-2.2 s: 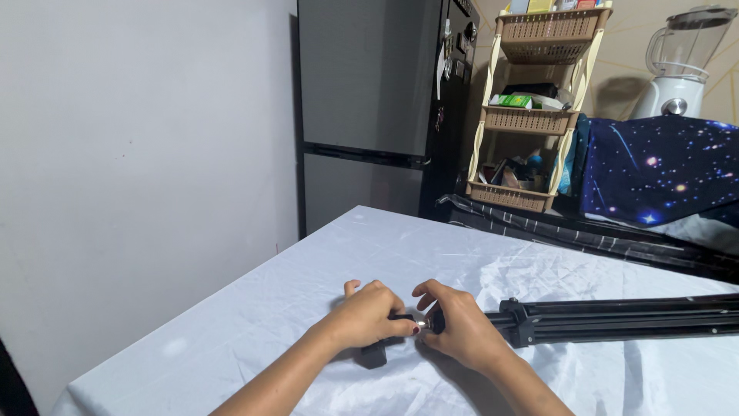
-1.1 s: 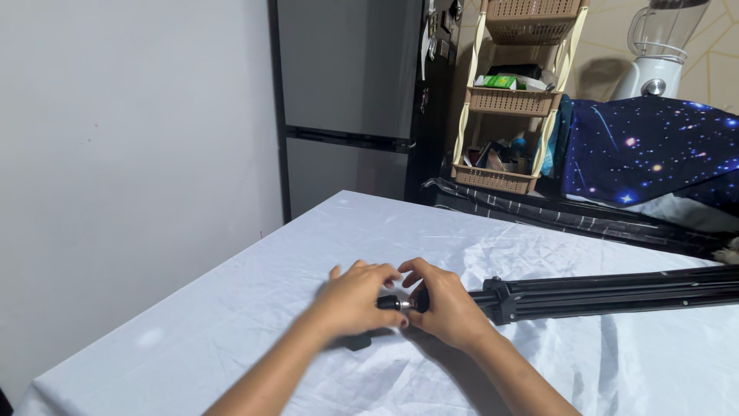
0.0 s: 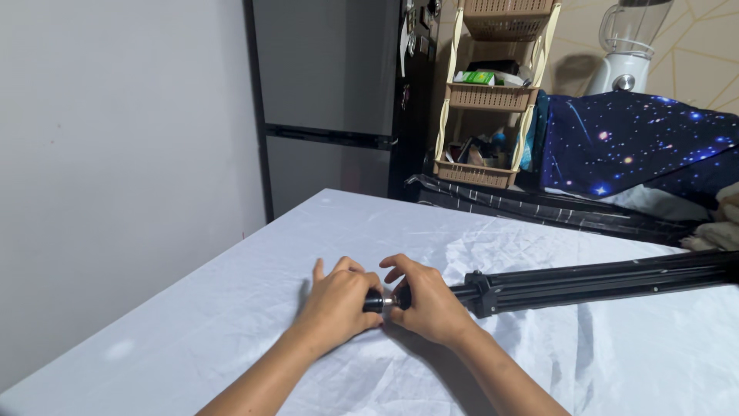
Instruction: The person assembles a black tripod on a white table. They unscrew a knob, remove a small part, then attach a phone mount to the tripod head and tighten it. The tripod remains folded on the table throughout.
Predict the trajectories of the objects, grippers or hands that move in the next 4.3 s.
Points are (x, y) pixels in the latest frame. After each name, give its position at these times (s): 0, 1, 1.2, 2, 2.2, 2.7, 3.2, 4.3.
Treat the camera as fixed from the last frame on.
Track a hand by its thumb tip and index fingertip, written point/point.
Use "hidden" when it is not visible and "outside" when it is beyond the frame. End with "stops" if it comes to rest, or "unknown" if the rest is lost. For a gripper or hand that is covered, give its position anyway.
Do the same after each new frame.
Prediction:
black phone mount clamp: (368, 304) (365, 298) (375, 298) (369, 300) (349, 321) (359, 297) (353, 323) (362, 324)
left hand: (378, 324)/(377, 297) (380, 314)/(375, 305) (382, 314)/(373, 299) (375, 312)/(376, 287) (382, 298)/(374, 280) (380, 328)/(378, 259) (379, 308)/(367, 282) (385, 315)/(384, 290)
right hand: (392, 313)/(383, 266) (410, 312)/(413, 289) (409, 310)/(409, 294) (400, 316)/(403, 288) (400, 316)/(402, 287) stops

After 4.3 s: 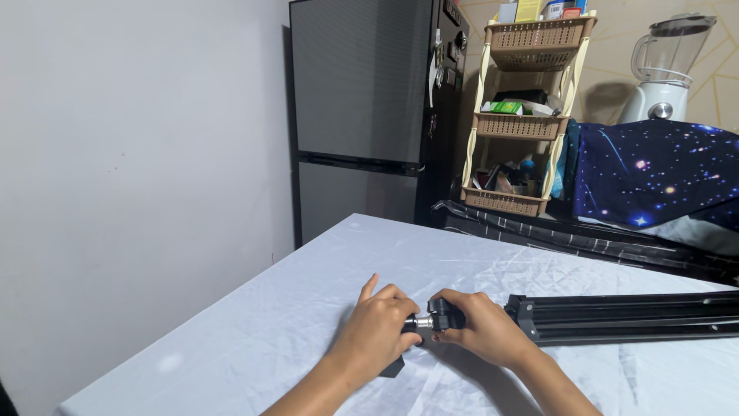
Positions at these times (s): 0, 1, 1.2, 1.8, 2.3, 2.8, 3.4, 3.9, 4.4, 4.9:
black folded tripod: (598, 319) (597, 317) (599, 319) (599, 316) (605, 319) (628, 271) (628, 274) (590, 293) (602, 278) (610, 276)
black phone mount clamp: (396, 352) (411, 329) (385, 348) (390, 348) (406, 340) (413, 256) (405, 244) (406, 256) (414, 267) (404, 256)
left hand: (420, 344)/(418, 318) (418, 344)/(417, 321) (420, 331)/(404, 309) (416, 323)/(408, 315) (418, 343)/(409, 329) (428, 300)/(428, 227) (420, 269)/(428, 236) (416, 271)/(394, 260) (392, 245)/(401, 230) (413, 251)/(411, 243)
right hand: (436, 342)/(431, 311) (436, 341)/(434, 315) (436, 344)/(432, 316) (435, 341)/(436, 310) (438, 345)/(437, 307) (456, 262)/(456, 232) (456, 267)/(456, 230) (434, 295)/(434, 260) (440, 268)/(445, 221) (447, 258)/(459, 242)

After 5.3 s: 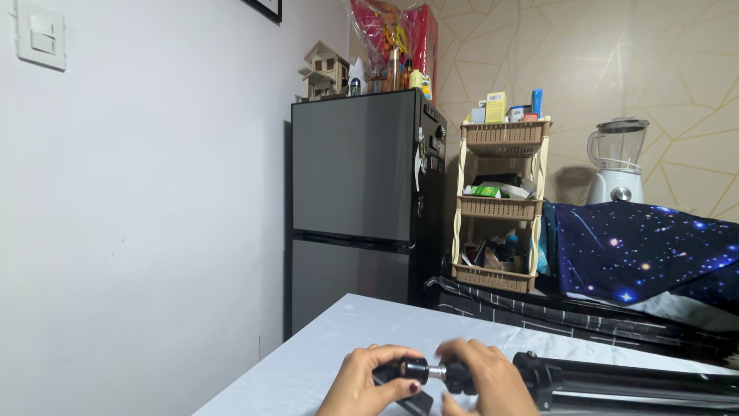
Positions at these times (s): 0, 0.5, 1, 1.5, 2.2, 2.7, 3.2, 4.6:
black folded tripod: (606, 388) (614, 400) outside outside outside outside stops
black phone mount clamp: (403, 385) outside outside outside outside hidden hidden outside
left hand: (419, 389)/(422, 363) outside/(414, 394) outside outside outside (412, 414)/outside outside outside
right hand: (447, 395)/(441, 351) outside/(433, 403) outside outside outside outside outside outside

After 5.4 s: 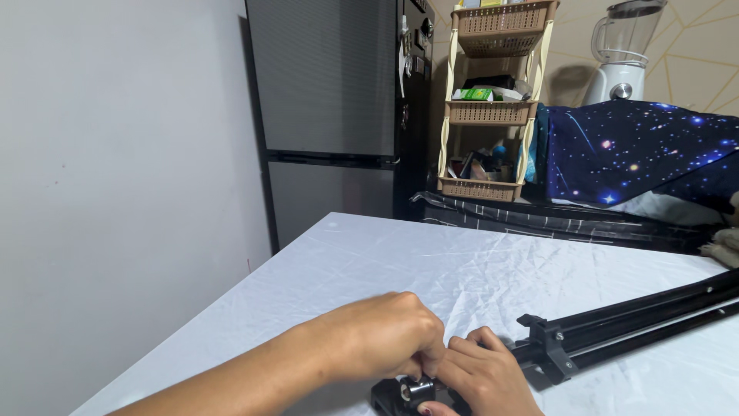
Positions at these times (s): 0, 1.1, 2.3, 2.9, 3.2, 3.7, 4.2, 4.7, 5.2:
black folded tripod: (606, 329) (607, 334) (604, 340) (605, 340) (605, 342) (610, 339) (618, 335) (621, 335) (626, 338)
black phone mount clamp: (397, 399) (393, 400) outside outside outside (401, 413) stops
left hand: (413, 375)/(429, 372) (417, 389)/(419, 364) (431, 376)/(422, 357) (432, 377)/(383, 384) (407, 382)/(398, 363) (408, 391)/(397, 361) (415, 377)/(393, 355) (435, 381)/(386, 369) (400, 379)/(411, 363)
right hand: (415, 408)/(430, 369) (402, 411)/(419, 373) (402, 410)/(422, 381) (402, 406)/(417, 377) (399, 407)/(407, 372) (403, 402)/(418, 378) stops

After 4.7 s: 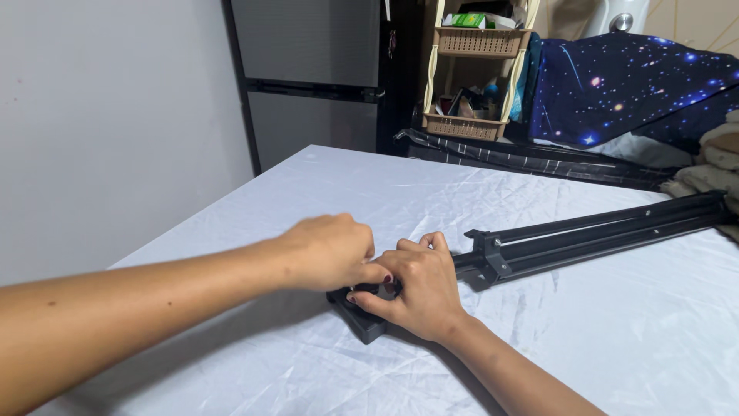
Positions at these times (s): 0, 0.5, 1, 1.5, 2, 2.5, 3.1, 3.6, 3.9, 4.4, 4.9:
black folded tripod: (554, 244) (558, 247) (539, 248) (545, 249) (545, 251) (541, 252) (536, 252) (537, 249) (533, 249) (548, 223) (551, 222)
black phone mount clamp: (354, 313) (357, 310) (340, 307) (357, 324) (352, 328) (343, 322) (349, 320) (349, 320) (343, 314) (347, 266) (347, 272)
left hand: (385, 282)/(343, 274) (355, 282)/(367, 270) (358, 280)/(365, 274) (371, 282)/(361, 273) (364, 287)/(342, 298) (362, 283)/(362, 285) (361, 277)/(358, 265) (359, 280)/(363, 273) (361, 278)/(364, 271) (366, 300)/(362, 250) (347, 301)/(382, 246)
right hand: (353, 301)/(373, 282) (357, 302)/(376, 280) (352, 306)/(367, 278) (362, 300)/(368, 278) (361, 310)/(370, 282) (351, 307)/(370, 281) (357, 299)/(366, 273) (353, 301)/(369, 278) (363, 313)/(369, 274) (364, 259)/(366, 228) (363, 265)/(374, 243)

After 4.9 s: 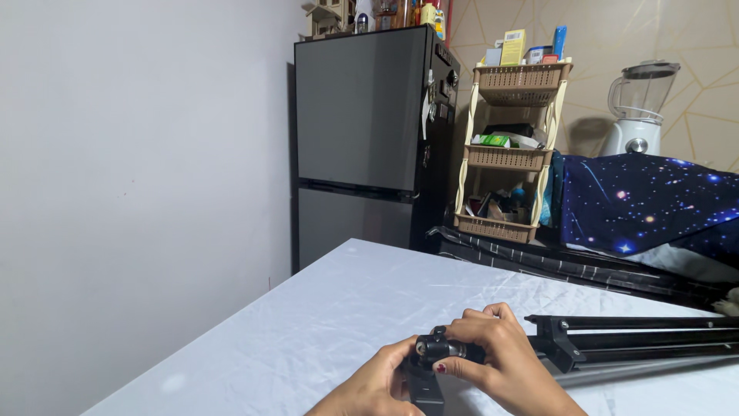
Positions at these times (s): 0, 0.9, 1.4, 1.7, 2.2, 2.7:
black folded tripod: (614, 341) (576, 319) (579, 309) (539, 315) stops
black phone mount clamp: (423, 379) (419, 334) (392, 324) (377, 314) stops
left hand: (420, 410)/(443, 350) (417, 350)/(421, 302) (404, 338)/(399, 317) (387, 335)/(389, 324) (351, 327)/(356, 296) (337, 294)/(307, 256)
right hand: (429, 370)/(436, 347) (423, 278)/(419, 296) (478, 312)/(469, 301) (663, 311)/(603, 295) (711, 326)/(631, 309) (660, 319)/(636, 314)

